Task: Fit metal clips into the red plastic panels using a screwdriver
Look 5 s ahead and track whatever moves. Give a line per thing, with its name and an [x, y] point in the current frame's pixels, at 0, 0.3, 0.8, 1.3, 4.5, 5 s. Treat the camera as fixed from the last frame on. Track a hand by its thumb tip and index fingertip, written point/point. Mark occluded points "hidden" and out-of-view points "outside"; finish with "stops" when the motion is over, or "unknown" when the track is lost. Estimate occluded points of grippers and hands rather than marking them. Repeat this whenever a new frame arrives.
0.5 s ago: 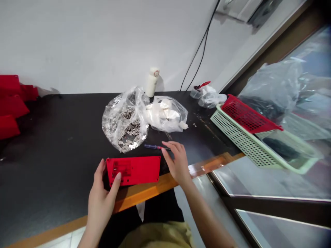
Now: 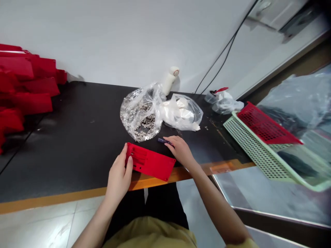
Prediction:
screwdriver with purple and red handle: [167, 143] [199, 135] [196, 135] [168, 136] [220, 219] [195, 151]
left hand: [131, 156]/[127, 143] [132, 150]/[129, 139] [141, 144]/[142, 137] [137, 153]/[137, 148] [139, 157]/[135, 162] [130, 153]/[129, 157]
right hand: [166, 142]/[163, 138] [193, 139]/[196, 131] [206, 130]/[206, 134] [174, 122]/[170, 133] [239, 218]/[225, 220] [206, 143]/[200, 150]

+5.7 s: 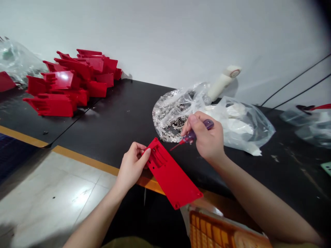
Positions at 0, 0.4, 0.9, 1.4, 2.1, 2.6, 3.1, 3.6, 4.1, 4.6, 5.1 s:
red plastic panel: [172, 175] [171, 178] [164, 165] [148, 151] [141, 153] [139, 148] [138, 148] [139, 150] stops
screwdriver with purple and red handle: [190, 136] [189, 131] [186, 136] [203, 146] [173, 160] [162, 161] [158, 160] [157, 162] [159, 163] [156, 165] [170, 164]
left hand: [150, 148]/[146, 151] [149, 161]/[145, 158] [146, 152]/[145, 152] [150, 173]/[155, 172] [145, 176]/[143, 155] [140, 173]/[139, 147] [140, 171]/[140, 147] [141, 172]/[141, 149] [141, 169]/[141, 149] [140, 167]/[144, 150] [143, 162]/[146, 147]
right hand: [188, 115]/[186, 132] [183, 114]/[187, 129] [174, 138]/[181, 145] [185, 124]/[192, 139] [170, 165]/[167, 158] [161, 164]/[154, 162] [157, 162]/[152, 162] [158, 165]/[152, 164] [155, 165]/[154, 167] [150, 164]/[158, 170] [165, 167]/[164, 168]

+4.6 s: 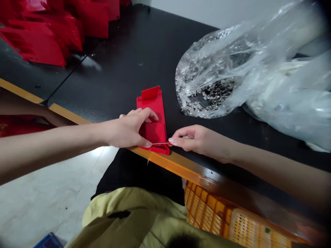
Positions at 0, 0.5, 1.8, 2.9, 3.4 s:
red plastic panel: [153, 121] [154, 121] [153, 122] [150, 128] [149, 130]
screwdriver with purple and red handle: [171, 143] [192, 145] [179, 144] [167, 130] [165, 123]
left hand: [150, 142]/[157, 121] [156, 139]/[162, 118] [158, 142]/[159, 124] [153, 147]/[150, 124] [154, 166]/[157, 139]
right hand: [165, 142]/[172, 149] [185, 148]/[182, 148] [173, 143]/[180, 154] [153, 143]/[166, 135] [154, 126]/[167, 135]

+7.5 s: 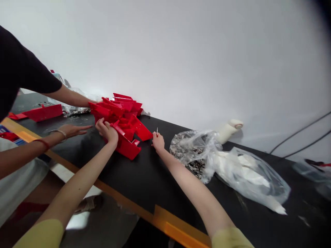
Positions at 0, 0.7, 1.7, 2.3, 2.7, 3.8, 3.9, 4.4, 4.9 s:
red plastic panel: [126, 144] [161, 190] [157, 165] [177, 211] [203, 218] [204, 217] [203, 216] [213, 221] [213, 221]
screwdriver with purple and red handle: [157, 134] [197, 191] [183, 165] [214, 201] [243, 220] [207, 171] [210, 175] [223, 200] [220, 201]
pile of red plastic panels: [120, 116] [138, 131] [141, 129] [142, 135] stops
small metal clip: hidden hidden hidden hidden hidden [197, 173] [197, 175] [204, 211] [198, 201]
left hand: [111, 121]/[104, 119] [136, 137]/[131, 135] [134, 146]/[130, 143] [132, 163]/[125, 157] [188, 210]/[176, 200] [183, 190]/[179, 191] [184, 188]/[178, 186] [210, 218]/[201, 212] [200, 202]/[197, 208]
right hand: [153, 131]/[154, 131] [183, 187]/[183, 189] [173, 162]/[172, 161] [202, 201]/[202, 201] [232, 222]/[233, 228] [198, 174]/[198, 174] [200, 177]/[198, 175] [208, 213]/[205, 205] [203, 201]/[201, 202]

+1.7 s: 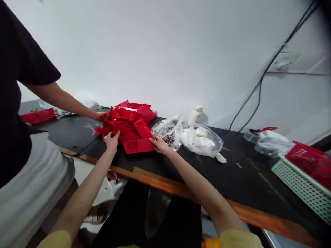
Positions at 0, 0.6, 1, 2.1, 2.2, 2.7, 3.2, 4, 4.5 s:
red plastic panel: [139, 145] [149, 167] [166, 169] [167, 168] [166, 167] [167, 163] [167, 163] [168, 165] [165, 165]
screwdriver with purple and red handle: [157, 141] [171, 154] [188, 163] [172, 141] [173, 143] [171, 148] [171, 150] [169, 142] [172, 139]
small metal clip: hidden hidden hidden [166, 144] [165, 145] [160, 157] [159, 153] [161, 145] [163, 141]
left hand: [118, 130]/[115, 129] [115, 139]/[109, 136] [153, 162]/[148, 160] [153, 153]/[151, 156] [153, 152]/[151, 153] [164, 160]/[161, 160] [160, 154]/[158, 158] [154, 151]/[155, 151] [152, 151]/[154, 150]
right hand: [149, 139]/[149, 140] [162, 155]/[165, 157] [181, 164]/[184, 170] [167, 144]/[167, 145] [167, 145]/[166, 145] [161, 156]/[161, 154] [161, 153]/[160, 154] [162, 144]/[163, 146] [164, 140]/[165, 141]

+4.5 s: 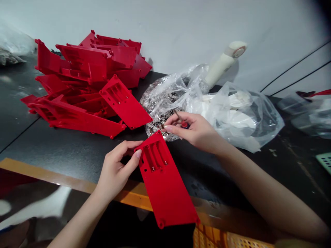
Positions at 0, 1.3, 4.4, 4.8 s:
red plastic panel: [165, 181] [162, 185] [169, 163] [163, 172]
screwdriver with purple and red handle: [184, 123] [172, 140] [198, 167] [198, 167]
small metal clip: [163, 128] [154, 144] hidden hidden
left hand: [140, 151]/[143, 145] [140, 149]/[144, 146] [142, 172]/[137, 149] [125, 185]/[124, 162]
right hand: [165, 127]/[166, 128] [157, 143]/[157, 145] unknown

